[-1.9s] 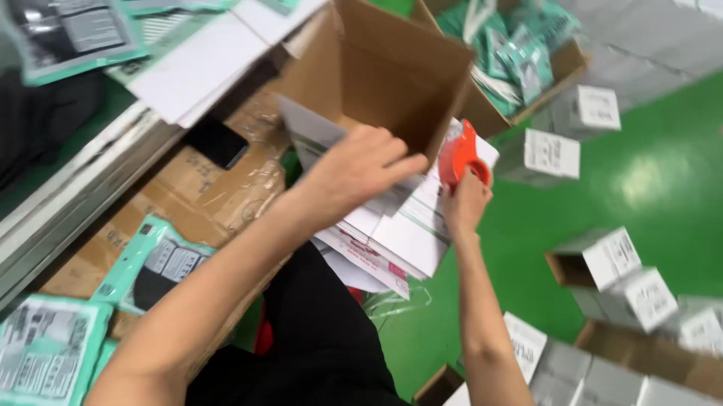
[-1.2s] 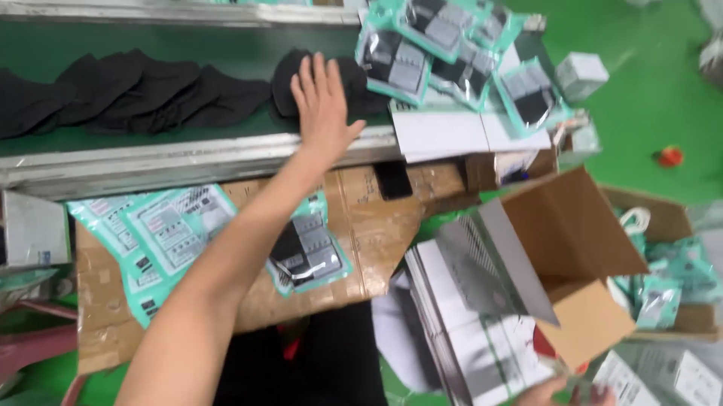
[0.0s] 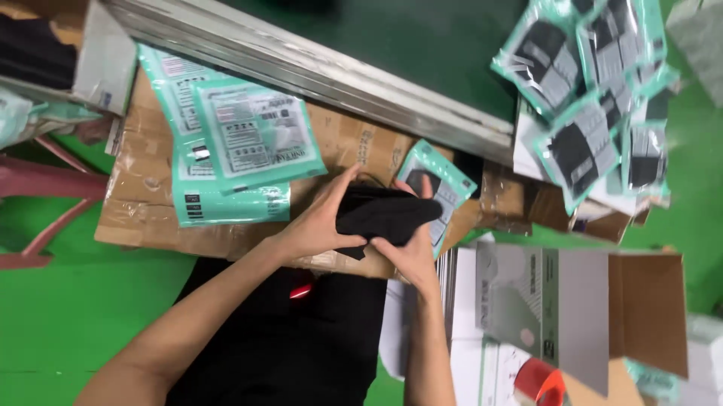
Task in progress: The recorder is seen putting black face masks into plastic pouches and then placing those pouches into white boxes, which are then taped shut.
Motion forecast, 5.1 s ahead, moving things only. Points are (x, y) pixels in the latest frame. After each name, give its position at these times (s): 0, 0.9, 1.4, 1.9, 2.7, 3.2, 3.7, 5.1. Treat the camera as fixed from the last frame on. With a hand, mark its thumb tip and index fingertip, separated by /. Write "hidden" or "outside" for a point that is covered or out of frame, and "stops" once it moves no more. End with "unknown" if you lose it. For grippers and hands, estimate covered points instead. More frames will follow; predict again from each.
stack of black masks: (384, 214) (409, 204) (376, 199) (362, 196) (315, 209) (342, 218) (421, 211) (413, 248)
teal plastic pouch: (258, 132) (258, 132) (258, 132) (258, 132) (296, 136) (332, 148) (392, 194) (391, 247)
left hand: (362, 244)/(356, 162) (373, 218)/(374, 179) (361, 238)/(351, 158) (315, 195)/(318, 166) (274, 156)/(268, 158) (322, 210)/(320, 198) (382, 280)/(388, 265) (428, 214)/(422, 206)
right hand: (370, 238)/(419, 174) (392, 229)/(430, 169) (363, 232)/(432, 172) (374, 206)/(380, 189) (320, 196)/(329, 186) (348, 205)/(377, 181) (397, 261)/(396, 259) (453, 230)/(451, 223)

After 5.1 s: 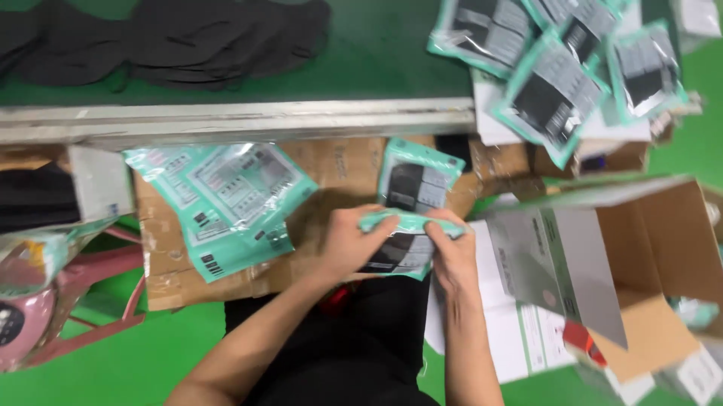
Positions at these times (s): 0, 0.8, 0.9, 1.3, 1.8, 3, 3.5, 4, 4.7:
teal plastic pouch: (404, 242) (415, 211) stops
stack of black masks: (226, 39) outside outside (247, 22) (292, 37) (320, 237) (344, 219) (365, 174) (364, 255)
teal plastic pouch: (251, 184) (251, 184) (251, 184) (251, 184) (228, 186) (272, 170) (298, 190) (339, 177) (363, 240)
left hand: (396, 220)/(392, 212) (169, 41)/outside (172, 41)/outside (240, 70)/outside (250, 174)/(244, 167) (304, 252)/(299, 248) (320, 248)/(320, 226) (361, 252)/(364, 237) (335, 233)/(334, 227)
right hand: (434, 224)/(432, 217) (215, 31)/outside (262, 13)/outside (264, 93)/(262, 40) (319, 47)/(328, 27) (333, 218)/(339, 206) (362, 214)/(412, 183) (368, 229)/(365, 229) (426, 238)/(434, 226)

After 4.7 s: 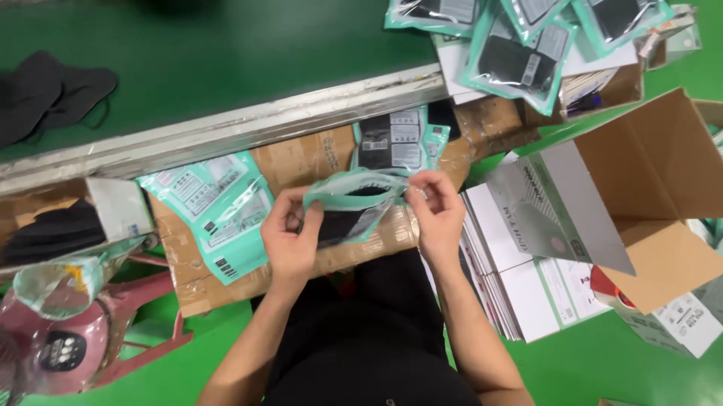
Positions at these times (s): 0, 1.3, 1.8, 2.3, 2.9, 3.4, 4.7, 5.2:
teal plastic pouch: (434, 144) (409, 177) (414, 169) outside hidden hidden hidden hidden
teal pouch of black masks: (390, 140) (407, 162) (406, 177) outside hidden hidden hidden hidden
stack of black masks: (348, 217) (392, 144) hidden hidden hidden hidden hidden hidden
teal plastic pouch: (352, 206) (408, 143) (413, 159) outside (573, 205) (578, 184) hidden hidden
teal pouch of black masks: (435, 11) (435, 11) (435, 11) (435, 11) (435, 11) outside outside (561, 171)
teal pouch of black masks: outside outside outside outside outside outside outside (565, 167)
left hand: (318, 202)/(316, 196) (369, 119)/(353, 114) (399, 191)/(370, 132) (547, 225)/(595, 160) (484, 19)/outside outside (628, 94)/(588, 40) (551, 52)/(567, 34)
right hand: (409, 193)/(414, 179) (419, 133)/(438, 124) (426, 191)/(459, 148) outside (567, 202)/(598, 184) (547, 9)/outside outside (545, 174)/(565, 157)

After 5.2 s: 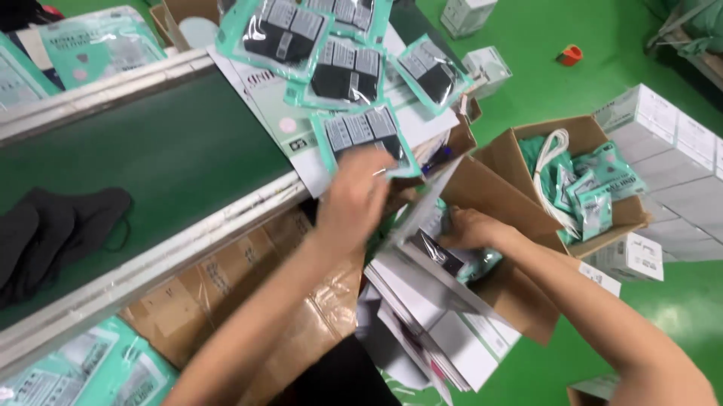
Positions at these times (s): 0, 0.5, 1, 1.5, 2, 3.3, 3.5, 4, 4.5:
white cardboard box: (469, 248) (469, 248) (469, 248) (469, 248) (469, 248) (495, 288) (503, 284) (486, 282) (461, 292)
teal pouch of black masks: (452, 242) (473, 226) (473, 226) (473, 226) hidden hidden hidden hidden hidden
teal pouch of black masks: (452, 242) (473, 226) (473, 226) (473, 226) hidden hidden hidden hidden hidden
teal pouch of black masks: (364, 140) (340, 130) (241, 15) (182, 6) (422, 136) (480, 287) (500, 286) hidden hidden
teal pouch of black masks: (430, 72) (444, 87) (426, 54) (376, 127) (473, 239) hidden hidden hidden hidden
teal pouch of black masks: (277, 34) (277, 34) (305, 49) outside (570, 92) hidden hidden hidden hidden
teal pouch of black masks: (343, 73) (343, 73) (343, 73) (347, 99) (467, 234) hidden hidden hidden hidden
left hand: (383, 180)/(388, 164) (345, 130)/(339, 84) (310, 16)/(314, 7) (175, 6)/outside (436, 127)/(453, 72) (434, 300)/(438, 271) (463, 274)/(490, 231) (501, 315)/(523, 264) (413, 288)/(424, 273)
right hand: (443, 243)/(453, 218) (464, 75)/(430, 42) (445, 51)/(433, 31) (376, 104)/(374, 76) (503, 217)/(493, 200) (464, 317)/(458, 254) (459, 308)/(462, 250) (542, 329)/(523, 303) (481, 273)/(480, 247)

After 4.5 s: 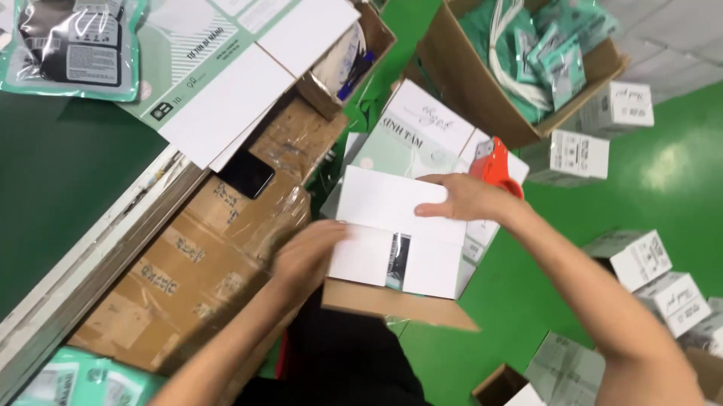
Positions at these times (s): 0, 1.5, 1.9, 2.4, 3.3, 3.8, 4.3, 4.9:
white cardboard box: (398, 235) (398, 220) (395, 220) (400, 214) (412, 209) (381, 221) (388, 219) (399, 240)
orange tape dispenser: (495, 169) (495, 169) (495, 169) (495, 169) (495, 200) (459, 223) (398, 227) (554, 278)
left hand: (340, 245)/(346, 230) (364, 232)/(353, 189) (372, 233)/(362, 189) (367, 224)/(356, 182) (378, 223)/(379, 195) (391, 201)/(384, 213) (334, 212)/(307, 187) (394, 277)/(385, 197)
right hand: (420, 208)/(422, 176) (370, 53)/(369, 47) (374, 55)/(377, 35) (410, 216)/(405, 197) (538, 193)/(518, 198) (502, 211)/(493, 209) (449, 207)/(452, 203) (563, 268)/(567, 261)

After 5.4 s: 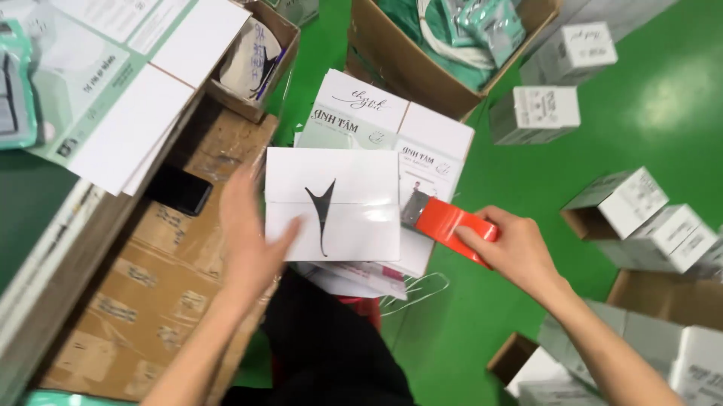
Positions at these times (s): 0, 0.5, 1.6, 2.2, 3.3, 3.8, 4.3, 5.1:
orange tape dispenser: (450, 226) (521, 52) (329, 290) (329, 290) hidden (458, 118) (378, 179) (297, 203)
white cardboard box: (124, 79) (124, 79) (301, 244) (258, 240) (352, 167) (332, 172) (315, 194) (329, 214)
left hand: (309, 235)/(285, 203) (310, 67)/(285, 45) (289, 334)/(259, 279) (290, 295)/(249, 256) (291, 177)/(288, 140) (293, 181)/(286, 145) (331, 131)/(353, 152) (290, 208)/(238, 129)
right hand: (455, 236)/(468, 229) (563, 70)/(540, 42) (430, 181)/(446, 173) (439, 142)/(442, 103) (419, 179)/(428, 160) (528, 101)/(491, 108) (465, 137)/(446, 136) (364, 148)/(374, 151)

